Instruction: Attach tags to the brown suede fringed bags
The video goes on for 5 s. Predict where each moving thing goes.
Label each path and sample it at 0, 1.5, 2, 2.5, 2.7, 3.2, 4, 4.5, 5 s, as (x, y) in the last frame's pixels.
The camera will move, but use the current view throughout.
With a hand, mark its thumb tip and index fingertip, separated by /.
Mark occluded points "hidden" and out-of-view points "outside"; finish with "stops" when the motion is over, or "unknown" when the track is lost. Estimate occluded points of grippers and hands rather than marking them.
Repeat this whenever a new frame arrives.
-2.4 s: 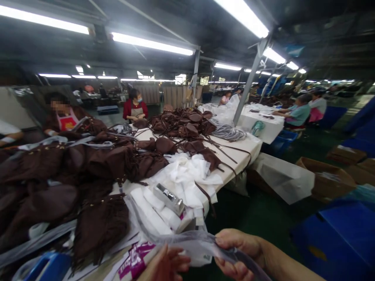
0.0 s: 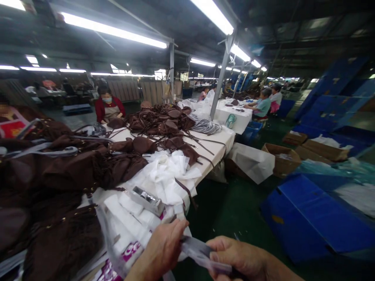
strap in translucent sleeve: (196, 250) (173, 204) (104, 175) (80, 207) (80, 224) outside outside hidden hidden
left hand: (182, 239)/(191, 231) (132, 253)/(144, 248) (110, 234)/(117, 197) (34, 261)/(71, 272) (34, 245)/(38, 270) (3, 189)/(32, 191) outside/(28, 199) unknown
right hand: (209, 257)/(210, 271) (201, 188)/(199, 213) (108, 152)/(92, 153) (88, 205)/(75, 210) (88, 241)/(106, 227) outside unknown

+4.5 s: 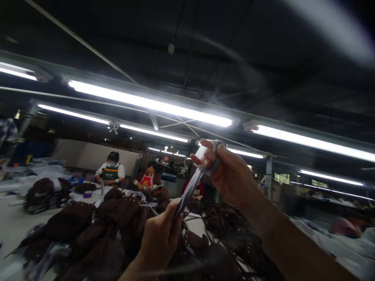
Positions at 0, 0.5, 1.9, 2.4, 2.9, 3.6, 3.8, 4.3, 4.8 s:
strap in translucent sleeve: (206, 160) (206, 135) outside outside outside outside outside outside outside
left hand: (178, 217)/(182, 200) (165, 201)/(167, 210) unknown
right hand: (219, 145)/(209, 144) (236, 91)/(222, 97) unknown

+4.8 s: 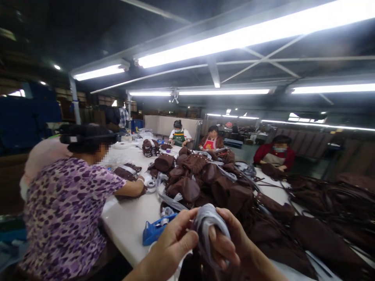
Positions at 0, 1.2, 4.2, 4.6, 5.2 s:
strap in translucent sleeve: (210, 230) (229, 209) hidden hidden (201, 208)
brown suede fringed bag: (196, 269) (198, 216) stops
small cardboard tag strip: hidden hidden (198, 238) (201, 235) (217, 228)
left hand: (200, 233)/(203, 213) (223, 207)/(225, 204) unknown
right hand: (215, 210)/(211, 244) (228, 207)/(230, 203) (201, 224)/(202, 223) (202, 229)/(204, 229) (216, 224)/(218, 232)

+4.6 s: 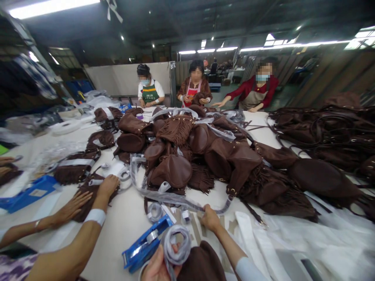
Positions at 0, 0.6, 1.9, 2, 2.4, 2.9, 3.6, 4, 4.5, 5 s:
strap in translucent sleeve: hidden (203, 238) (232, 264) (230, 264) (230, 268) outside outside outside outside outside
small cardboard tag strip: (200, 222) (241, 274) (222, 244) (221, 244) (229, 248) (242, 280) (228, 268) (229, 276) outside outside
right hand: (200, 216)/(202, 213) outside (236, 271)/(228, 263) (233, 269)/(227, 265) (231, 269)/(233, 279) unknown

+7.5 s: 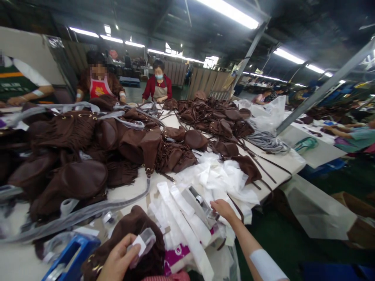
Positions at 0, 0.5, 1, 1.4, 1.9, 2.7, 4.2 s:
strap in translucent sleeve: (144, 244) (143, 238) (147, 233) (145, 233) (145, 239) (151, 234) (157, 243)
small cardboard tag strip: (139, 245) (138, 236) (142, 237) (139, 238) (139, 241) (146, 238) (150, 248)
piece of clear tape: hidden (218, 222) (156, 240) (141, 240) (141, 243) (147, 239) hidden
left hand: (142, 242)/(139, 251) (142, 234)/(140, 239) (145, 234)/(142, 240) (142, 237)/(141, 242) (142, 237)/(141, 245) (148, 238)/(150, 235) (149, 254)/(147, 240)
right hand: (208, 203)/(210, 203) (221, 225)/(227, 230) (160, 239)/(165, 251) (142, 239)/(148, 252) (141, 245)/(146, 250) (148, 242)/(152, 253) (156, 244)/(162, 269)

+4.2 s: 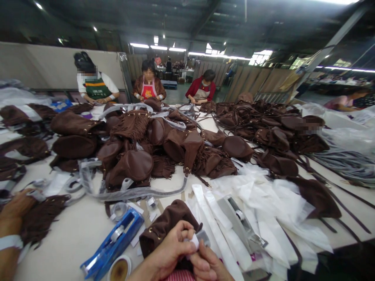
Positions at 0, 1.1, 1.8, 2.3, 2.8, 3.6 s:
strap in translucent sleeve: (199, 240) (163, 192) (137, 194) stops
brown suede fringed bag: (169, 225) (167, 236) (161, 218) (163, 213) stops
small cardboard tag strip: (195, 242) (155, 195) hidden hidden hidden hidden
white wrapping strip: (214, 226) (214, 226) (214, 226) (214, 226) (209, 208) (237, 235)
left hand: (197, 247)/(192, 233) (156, 207)/(156, 197) (131, 232)/(129, 232) (169, 260)/(167, 264) (169, 270)/(168, 274) (216, 279)/(222, 261)
right hand: (201, 241)/(204, 267) (185, 236)/(189, 214) (181, 194)/(178, 194) (208, 221)/(204, 215) (209, 214)/(206, 218) (212, 204)/(209, 203)

